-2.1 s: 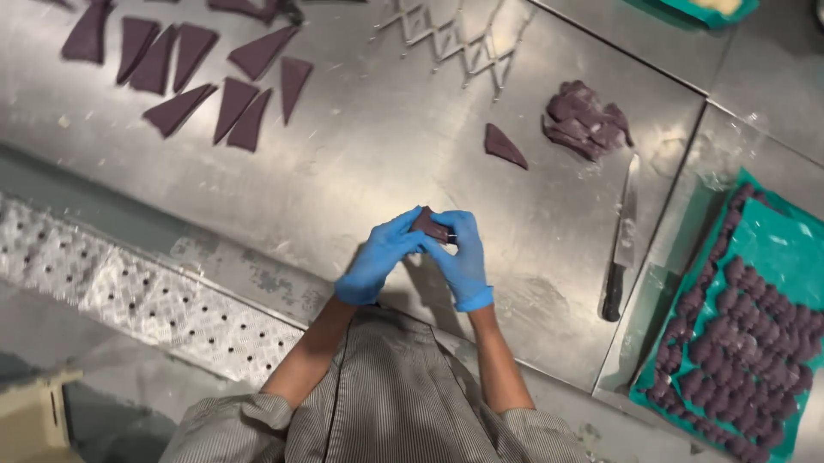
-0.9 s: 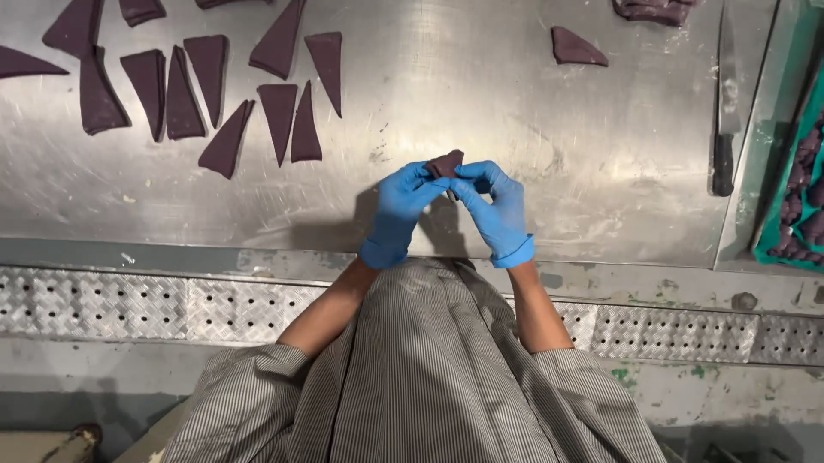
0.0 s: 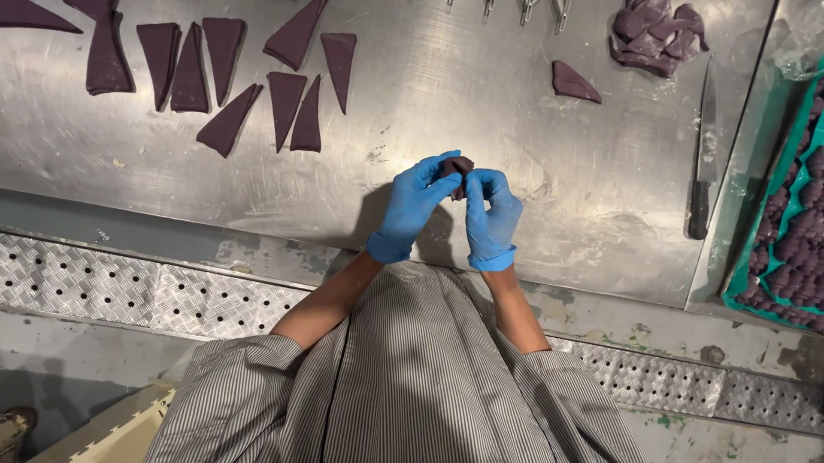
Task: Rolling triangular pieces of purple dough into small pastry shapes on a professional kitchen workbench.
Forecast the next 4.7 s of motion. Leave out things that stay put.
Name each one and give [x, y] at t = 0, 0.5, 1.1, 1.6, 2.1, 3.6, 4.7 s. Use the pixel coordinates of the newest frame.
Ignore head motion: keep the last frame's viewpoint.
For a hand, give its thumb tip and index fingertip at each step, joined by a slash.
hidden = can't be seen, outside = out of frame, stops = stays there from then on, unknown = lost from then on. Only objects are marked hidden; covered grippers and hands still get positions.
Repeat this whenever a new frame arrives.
purple dough triangle: [452, 171] [446, 182] [389, 168] [386, 165] [437, 184] [416, 165] [415, 169]
purple dough triangle: [462, 172] [457, 180] [498, 165] [569, 151] stops
left hand: [451, 177]/[457, 162] [437, 180]/[444, 171] [365, 171]/[377, 163] [385, 169]/[385, 156] [424, 193]/[413, 171] [433, 241]/[421, 196] [397, 199]/[391, 191]
right hand: [472, 177]/[469, 180] [460, 177]/[464, 168] [537, 165]/[523, 160] [508, 156]/[503, 162] [438, 167]/[419, 166] [416, 143]/[407, 145] [426, 207]/[429, 190]

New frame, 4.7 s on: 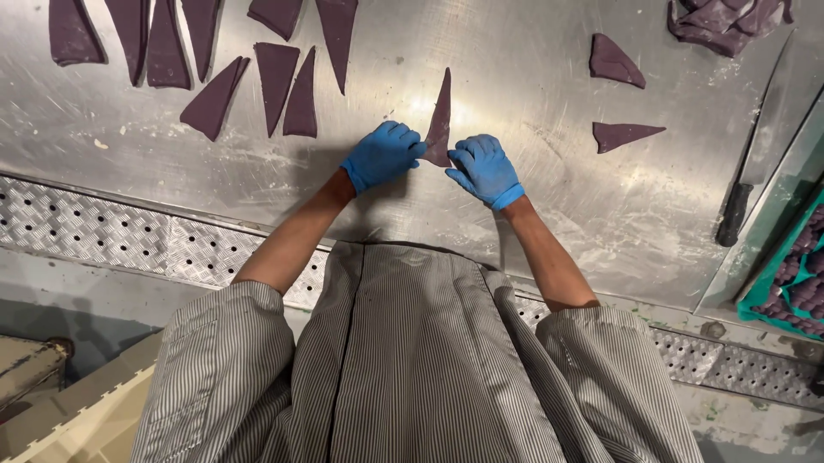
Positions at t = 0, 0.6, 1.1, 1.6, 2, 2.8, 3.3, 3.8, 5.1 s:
purple dough triangle: [439, 129] [439, 125] [441, 123] [442, 122] [441, 119] [443, 115] [440, 117] [439, 100] [696, 276]
left hand: [416, 160]/[411, 151] [419, 144]/[416, 140] [416, 156]/[414, 147] [430, 160]/[418, 147] [434, 150]/[419, 141] [438, 148]/[431, 137] [443, 142]/[436, 124] [442, 127]/[453, 97] [672, 279]/[678, 261]
right hand: [447, 173]/[453, 155] [445, 155]/[450, 149] [452, 171]/[452, 159] [440, 166]/[449, 153] [439, 154]/[453, 147] [437, 151]/[444, 140] [437, 144]/[444, 128] [443, 121]/[450, 104] [680, 288]/[713, 266]

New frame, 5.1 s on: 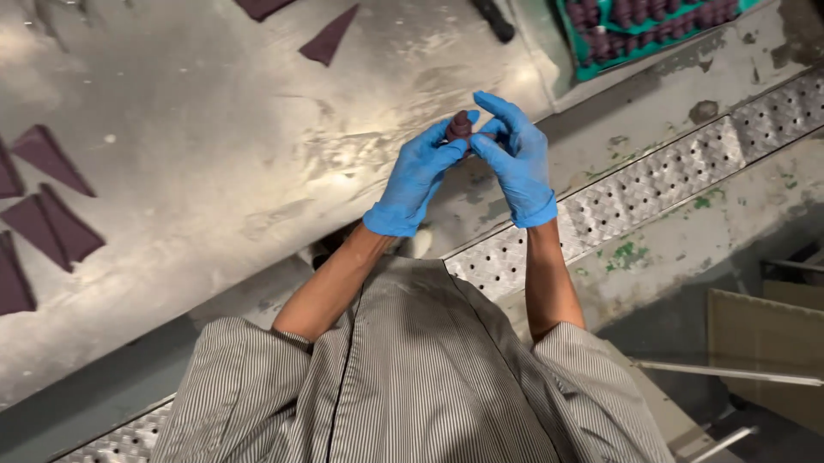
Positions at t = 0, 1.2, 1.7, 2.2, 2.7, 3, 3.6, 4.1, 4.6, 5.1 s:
purple dough triangle: [460, 127] outside outside outside outside outside hidden hidden hidden hidden
purple dough triangle: [330, 37] [330, 37] [330, 37] [330, 37] [368, 102] [347, 141] [284, 193] [341, 212] [336, 202] [326, 203]
left hand: [458, 145]/[465, 118] [507, 65]/[517, 66] [478, 189]/[494, 185] [419, 133]/[416, 132] [366, 113]/[356, 114] [358, 133]/[357, 136] [325, 199]/[296, 180] [349, 206]/[350, 190] [354, 210]/[355, 222] [344, 212]/[332, 219]
right hand: [476, 142]/[480, 98] outside outside outside [580, 80]/[584, 71] [403, 120]/[383, 149] [310, 174]/[318, 180] [342, 179]/[337, 196] [332, 178]/[331, 185] [326, 180]/[326, 179]

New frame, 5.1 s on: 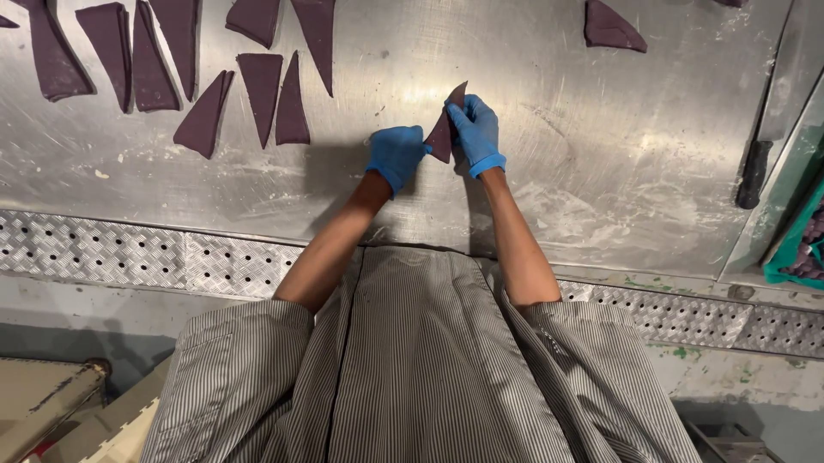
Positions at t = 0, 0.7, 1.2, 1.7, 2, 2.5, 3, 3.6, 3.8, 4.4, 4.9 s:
purple dough triangle: [444, 129] [448, 116] [457, 103] [461, 119] [460, 120] [462, 118] [461, 117] [464, 110] stops
left hand: [431, 148]/[415, 145] [458, 190]/[450, 143] [464, 192]/[462, 144] [440, 160]/[440, 136] [428, 151]/[426, 145] [444, 144]/[450, 126] [437, 161]/[441, 146] [451, 144]/[445, 127] [447, 149]/[446, 134] [456, 137]/[453, 121] [462, 127]/[457, 106]
right hand: [450, 106]/[449, 105] [462, 85]/[455, 79] [489, 12]/[479, 14] [460, 168]/[473, 145] [463, 165]/[466, 151] [461, 151]/[467, 143] [457, 166]/[465, 149] [457, 146]/[469, 136] [455, 148]/[463, 140] [456, 140]/[464, 127] [457, 130]/[467, 111]

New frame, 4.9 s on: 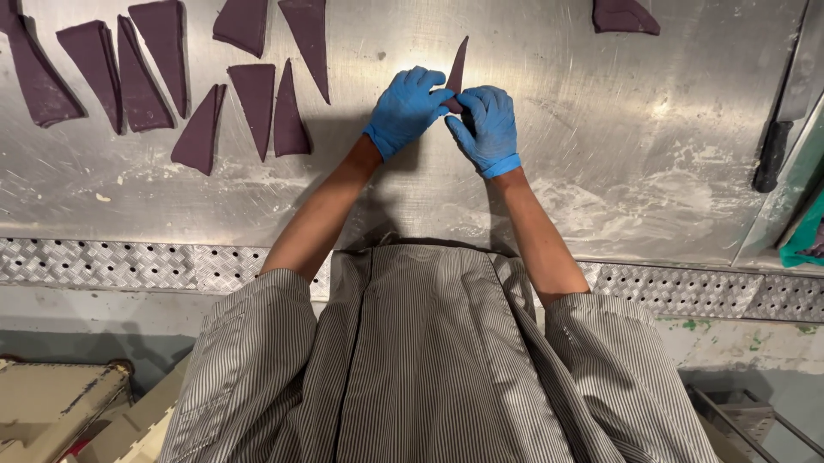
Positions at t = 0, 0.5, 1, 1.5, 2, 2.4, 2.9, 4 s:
purple dough triangle: [453, 90] [501, 113] [767, 306] outside outside outside outside hidden
left hand: [455, 114]/[449, 91] [470, 98]/[477, 85] [586, 192]/[598, 182] [741, 318]/[747, 305] [813, 306]/[812, 294] outside [721, 159]/[723, 162] [499, 261]/[485, 244]
right hand: [449, 117]/[459, 97] [486, 112]/[520, 67] [599, 209]/[627, 171] [749, 331]/[790, 303] outside outside outside [627, 104]/[622, 111]

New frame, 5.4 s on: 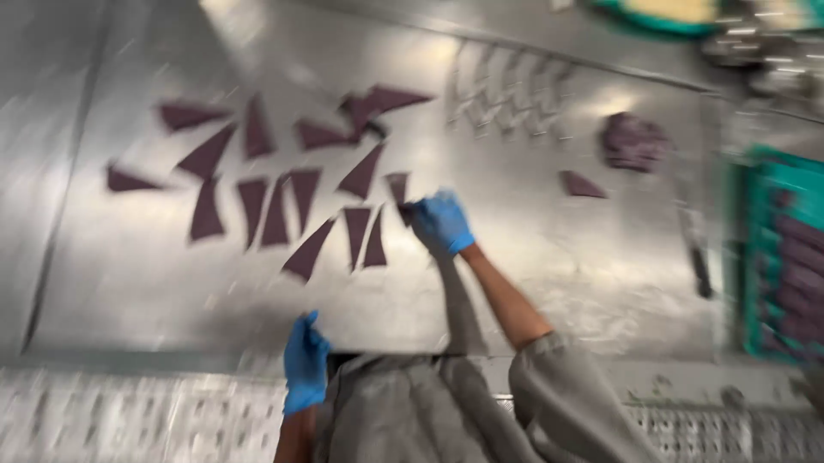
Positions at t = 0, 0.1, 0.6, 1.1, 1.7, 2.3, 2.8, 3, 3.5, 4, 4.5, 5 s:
purple dough triangle: [402, 198] [449, 215] [498, 279] [472, 280] [447, 253] [444, 241] [443, 246] stops
left hand: [307, 323]/[322, 314] [338, 292]/[352, 287] [480, 270]/[491, 267] [461, 282]/[468, 276] [467, 305]/[451, 266] [468, 309]/[453, 273] [450, 295]/[433, 259] [433, 290]/[433, 271] [419, 276]/[427, 273] [436, 272]/[435, 262] [438, 287]/[436, 271] [442, 275]/[433, 265]
right hand: [414, 212]/[416, 211] [442, 224]/[444, 220] [489, 305]/[497, 290] [468, 258]/[455, 262] [441, 237]/[433, 237] [442, 195]/[434, 199] [467, 224]/[467, 208] [457, 292]/[462, 273] [458, 279]/[457, 272] [453, 277]/[454, 272] [452, 285]/[454, 274] [448, 274]/[457, 267]

